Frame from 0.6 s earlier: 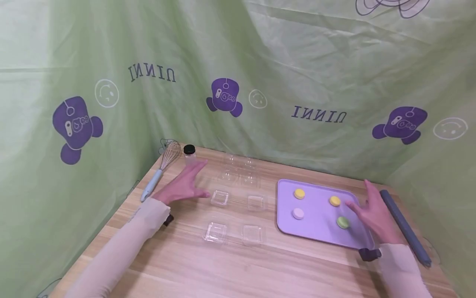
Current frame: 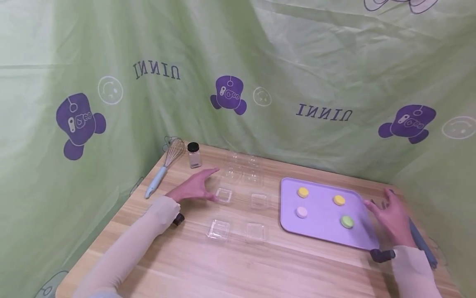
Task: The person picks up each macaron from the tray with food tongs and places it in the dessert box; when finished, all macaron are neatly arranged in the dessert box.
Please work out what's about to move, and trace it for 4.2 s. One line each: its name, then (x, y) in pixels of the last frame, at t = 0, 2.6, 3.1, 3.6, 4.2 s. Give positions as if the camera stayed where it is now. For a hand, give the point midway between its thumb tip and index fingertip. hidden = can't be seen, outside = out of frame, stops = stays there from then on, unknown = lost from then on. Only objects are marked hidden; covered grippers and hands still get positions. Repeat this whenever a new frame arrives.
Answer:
metal food tongs: hidden hidden hidden (394, 202) (374, 188)
left hand: (217, 184) (222, 193) stops

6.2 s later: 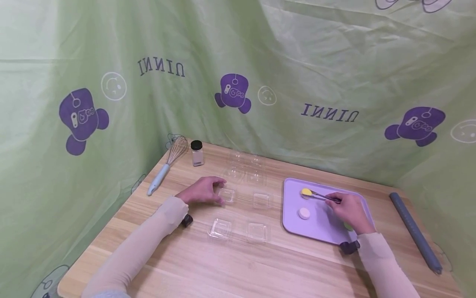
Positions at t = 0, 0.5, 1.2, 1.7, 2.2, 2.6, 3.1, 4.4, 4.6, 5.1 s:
metal food tongs: (323, 196) (323, 197) (331, 179) (326, 160) (308, 155) (287, 159) (264, 169) (239, 192) stops
yellow macaron: (306, 193) (306, 192) (315, 169) (307, 149) (288, 146) (268, 150) (246, 163) (225, 192) stops
right hand: (327, 202) (328, 201) (338, 181) (332, 163) (314, 157) (293, 161) (269, 172) (242, 194) stops

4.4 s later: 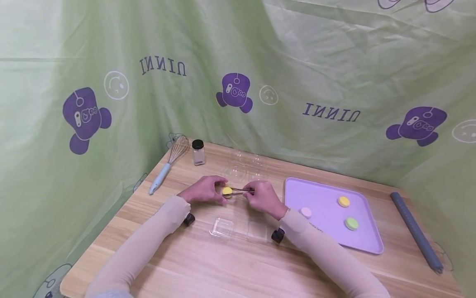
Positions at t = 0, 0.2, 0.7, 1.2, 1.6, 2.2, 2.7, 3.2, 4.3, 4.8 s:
metal food tongs: (240, 191) (241, 191) (241, 192) (241, 191) (242, 189) (267, 172) (301, 169) (336, 173) (362, 190) (362, 201)
left hand: (226, 193) (227, 192) (227, 192) (227, 193) (226, 193) (227, 192) (227, 191) (243, 185) (262, 195) (261, 197)
right hand: (243, 194) (244, 194) (245, 195) (245, 194) (246, 192) (271, 175) (306, 172) (342, 176) (368, 194) (368, 206)

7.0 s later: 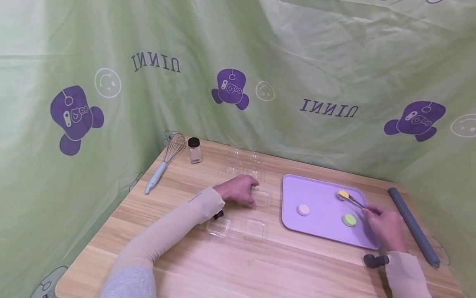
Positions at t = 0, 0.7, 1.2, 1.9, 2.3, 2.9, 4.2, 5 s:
metal food tongs: (358, 204) (373, 187) (370, 167) (329, 167) (301, 183) (279, 193) (275, 197) (275, 196)
yellow macaron: (343, 195) (358, 172) (353, 151) (309, 153) (279, 175) (260, 191) (258, 195) (258, 195)
right hand: (368, 209) (382, 192) (376, 171) (334, 170) (304, 185) (284, 196) (279, 200) (281, 200)

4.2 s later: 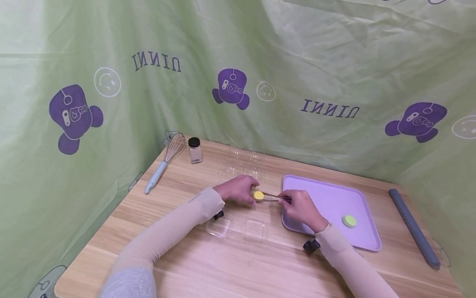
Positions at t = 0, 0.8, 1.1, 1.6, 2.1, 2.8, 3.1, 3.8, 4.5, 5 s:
metal food tongs: (275, 198) (276, 196) (276, 195) (279, 194) (288, 189) (314, 198) (321, 205) (324, 216) stops
left hand: (257, 196) (257, 196) (257, 196) (257, 188) (242, 189) (222, 221) (220, 225) unknown
right hand: (280, 201) (282, 200) (283, 199) (283, 198) (294, 193) (320, 203) (327, 210) (331, 221) stops

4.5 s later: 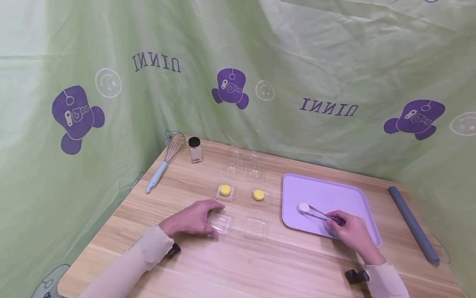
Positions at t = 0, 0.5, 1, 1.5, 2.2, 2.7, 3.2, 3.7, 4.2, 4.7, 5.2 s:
metal food tongs: (324, 215) (323, 214) (325, 213) (330, 201) (326, 176) (295, 174) (271, 187) (248, 208) (237, 218) (233, 221) (233, 221)
pink macaron: (303, 208) (304, 207) (306, 205) (312, 190) (304, 161) (271, 164) (245, 180) (225, 206) (218, 219) (217, 223) (216, 223)
right hand: (329, 221) (329, 219) (332, 217) (337, 205) (332, 180) (301, 178) (275, 190) (254, 209) (243, 220) (239, 222) (240, 221)

